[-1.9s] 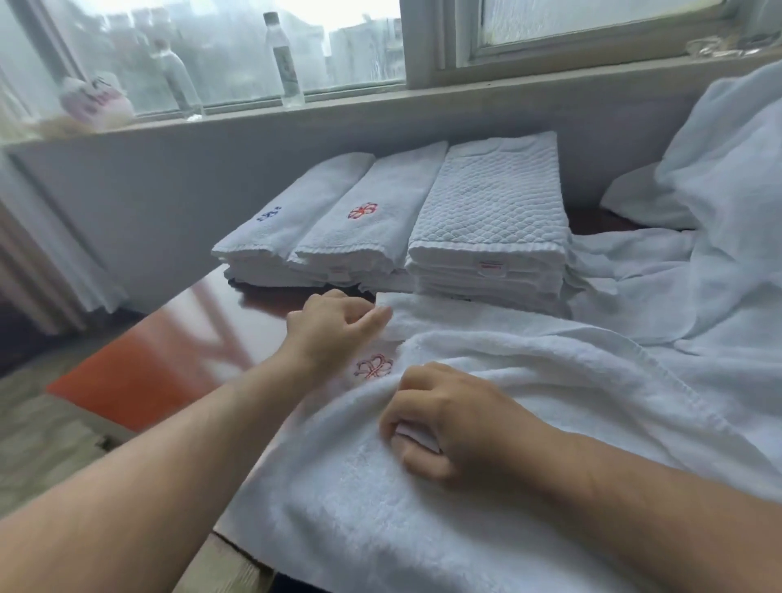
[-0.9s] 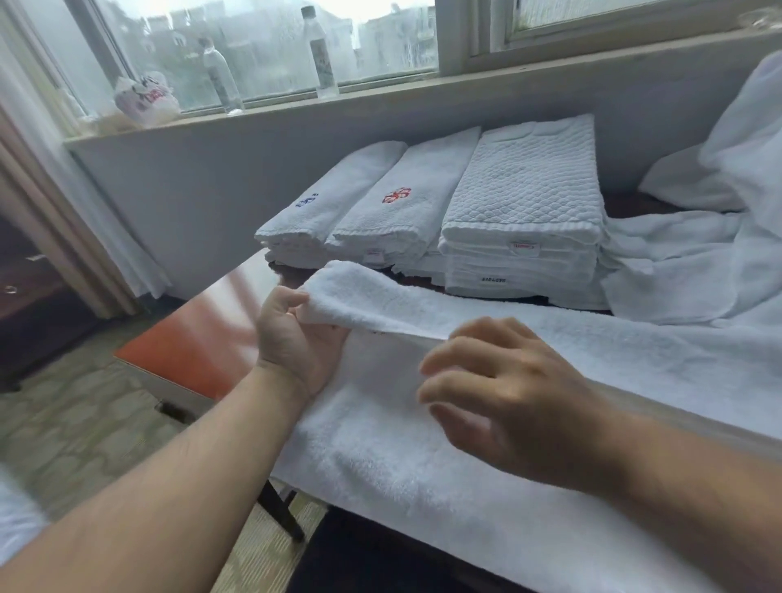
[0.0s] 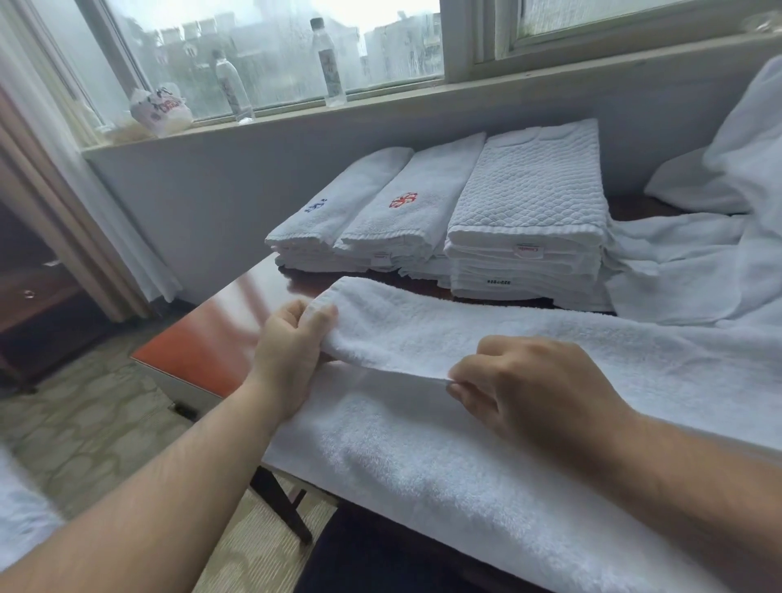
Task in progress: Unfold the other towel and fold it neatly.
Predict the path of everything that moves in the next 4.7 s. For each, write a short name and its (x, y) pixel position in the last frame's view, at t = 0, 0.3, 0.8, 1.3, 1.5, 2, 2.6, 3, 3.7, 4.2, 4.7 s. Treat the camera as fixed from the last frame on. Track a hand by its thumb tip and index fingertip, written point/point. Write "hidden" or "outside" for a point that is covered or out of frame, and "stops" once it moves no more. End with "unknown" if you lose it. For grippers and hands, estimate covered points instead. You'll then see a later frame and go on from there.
white towel with red flower logo: (672, 397) (668, 402) (662, 392) (685, 410) (715, 424) (682, 490) outside (771, 370) (632, 369) (603, 351) (628, 352)
left hand: (335, 309)/(332, 317) (315, 310)/(304, 294) (410, 345)/(414, 306) (409, 347)/(404, 308) (406, 337)/(409, 310) (359, 526)/(391, 428) (379, 320)/(366, 323) (370, 288)/(399, 294) (304, 346)/(325, 339) (332, 285)/(314, 294) (337, 299)/(352, 269)
right hand: (444, 378)/(456, 387) (441, 390)/(457, 400) (447, 373)/(443, 322) (456, 383)/(456, 325) (467, 373)/(459, 336) outside/(476, 477) (528, 370)/(587, 380) (546, 320)/(580, 332) (406, 345)/(437, 350) (408, 305)/(445, 320) (449, 313)/(490, 321)

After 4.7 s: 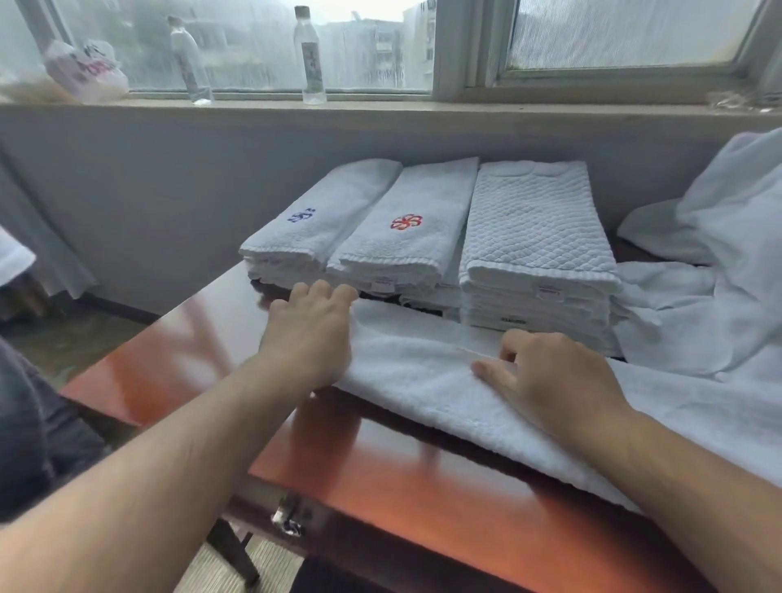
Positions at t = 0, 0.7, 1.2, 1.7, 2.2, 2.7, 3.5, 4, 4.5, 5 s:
white towel with red flower logo: (660, 410) (579, 420) (560, 402) (527, 381) (537, 393) (514, 387) (592, 415) (698, 433) (658, 417) (632, 420)
left hand: (337, 329)/(353, 295) (776, 478)/(762, 431) outside outside/(754, 413) outside (756, 419)/(698, 404) (490, 372)/(484, 347) (477, 354)/(453, 336) (371, 330)/(378, 312) (347, 352)/(320, 352)
right hand: (472, 355)/(511, 365) outside outside outside outside outside (683, 443)/(670, 438) (568, 410)/(557, 381) (463, 381)/(451, 373) (466, 384)/(445, 375)

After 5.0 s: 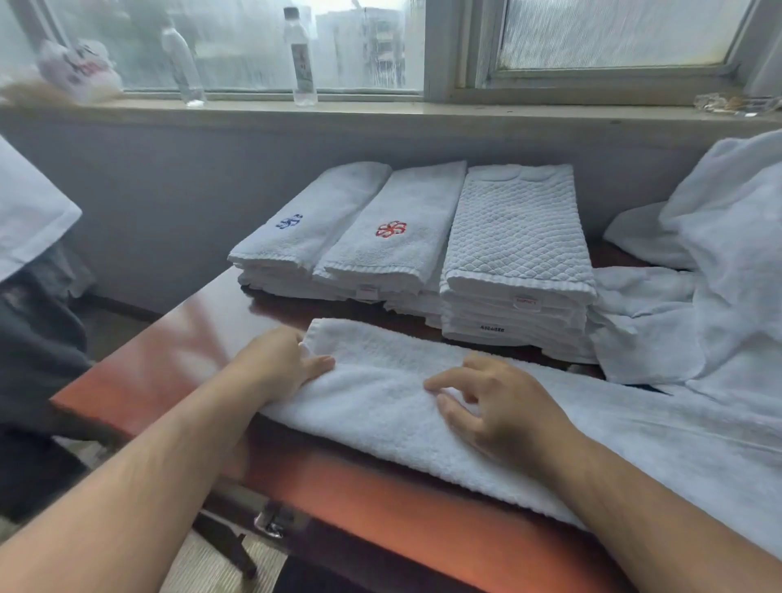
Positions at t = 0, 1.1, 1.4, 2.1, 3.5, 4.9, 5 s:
white towel with red flower logo: (599, 428) (721, 489) (750, 505) outside outside (458, 283) (458, 258)
left hand: (331, 358)/(304, 359) (723, 342)/(670, 265) (717, 354)/(716, 317) outside (743, 475)/(708, 461) (395, 251)/(434, 256) (433, 309)/(452, 280)
right hand: (440, 393)/(424, 382) outside/(631, 351) (736, 435)/(691, 431) outside outside (478, 152)/(477, 157) (493, 126)/(489, 129)

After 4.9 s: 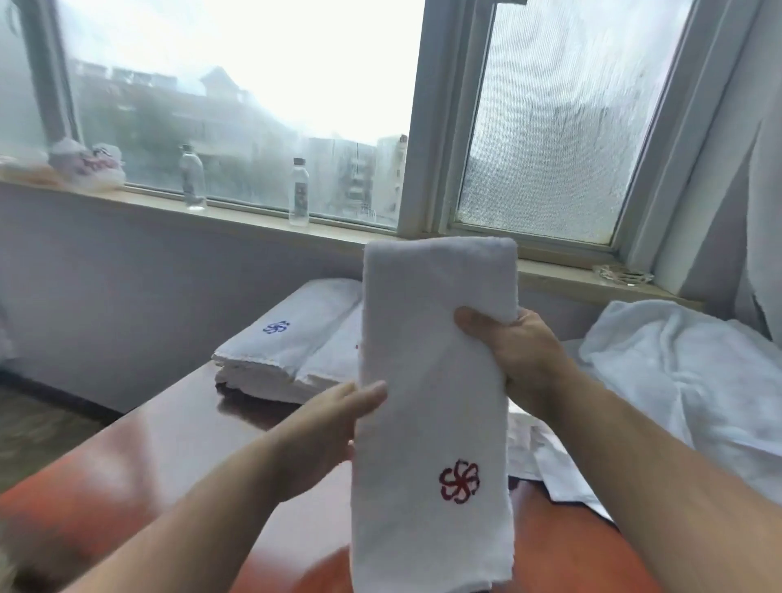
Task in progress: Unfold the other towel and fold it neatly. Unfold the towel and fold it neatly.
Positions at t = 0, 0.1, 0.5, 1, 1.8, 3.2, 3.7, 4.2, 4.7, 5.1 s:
white towel with red flower logo: (434, 410) (435, 389) (470, 373) (500, 380) (476, 352) (467, 353) (471, 338) stops
left hand: (389, 383)/(414, 385) (413, 430)/(427, 405) (439, 373)/(446, 375) (475, 344)/(482, 346) (466, 347)/(457, 319) (478, 379)/(447, 335) (508, 400)/(500, 374) (641, 463)/(633, 439) (627, 453)/(621, 458) (630, 444)/(624, 433)
right hand: (451, 315)/(448, 313) (460, 297)/(457, 295) (494, 274)/(492, 273) (515, 306)/(511, 306) (492, 314)/(490, 326) (466, 317)/(475, 307) (544, 414)/(531, 399) (745, 475)/(729, 482) (726, 468)/(701, 472) (711, 461)/(703, 438)

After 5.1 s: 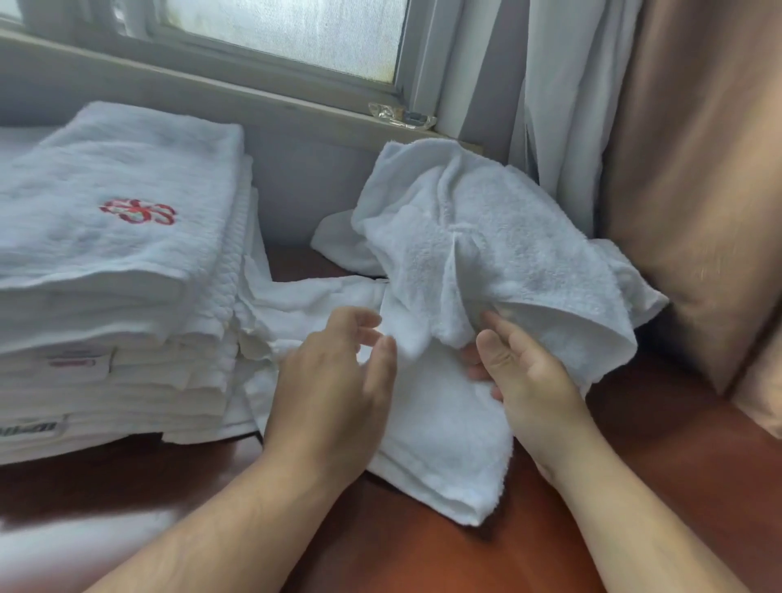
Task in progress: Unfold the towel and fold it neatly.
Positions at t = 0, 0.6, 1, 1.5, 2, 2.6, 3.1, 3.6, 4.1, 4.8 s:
white towel with red flower logo: (495, 257) (476, 258) (454, 291) (460, 316) (462, 333) (476, 334) (451, 341) (383, 386) (380, 344) (283, 374)
left hand: (388, 333)/(385, 317) (366, 317)/(380, 298) (361, 323)/(324, 260) (388, 327)/(431, 328) (424, 370)/(367, 286) (334, 285)/(363, 290) (376, 394)/(374, 324) outside/(386, 510) unknown
right hand: (486, 332)/(478, 301) (446, 333)/(443, 344) (467, 328)/(452, 398) (522, 303)/(505, 293) (471, 327)/(480, 322) (510, 352)/(512, 324) (496, 349)/(497, 328) (544, 415)/(521, 396) outside/(701, 288) (345, 512)/(357, 459)

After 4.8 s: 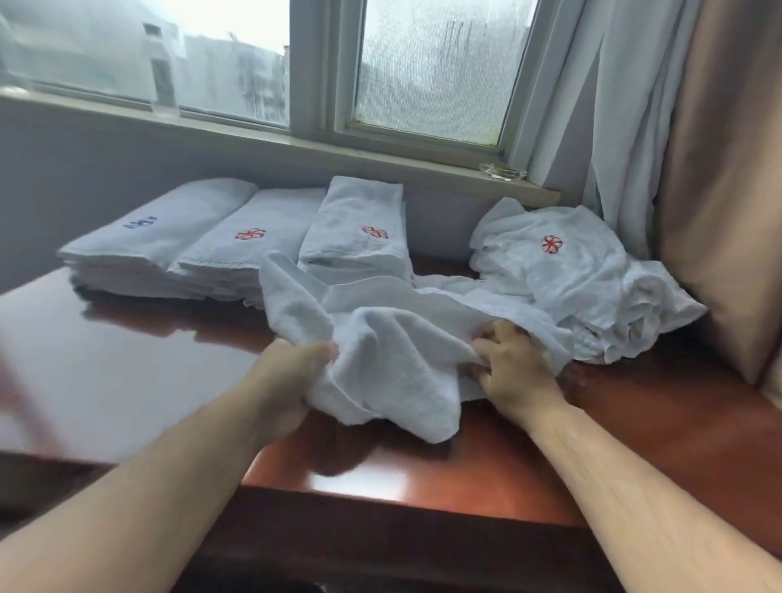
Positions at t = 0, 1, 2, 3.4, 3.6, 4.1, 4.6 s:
white towel with red flower logo: (403, 342) (352, 396) (353, 393) (336, 376) (337, 380) (339, 389) (394, 393)
left hand: (340, 357)/(351, 345) (208, 325)/(180, 337) (318, 426)/(324, 370) (420, 410)/(427, 366) (422, 428)/(451, 381) (421, 455)/(449, 422) (443, 402)/(445, 414)
right hand: (460, 366)/(465, 351) (409, 339)/(408, 370) (429, 306)/(440, 256) (564, 295)/(513, 318) (523, 380)/(519, 381) (542, 348)/(548, 387) (636, 335)/(654, 358)

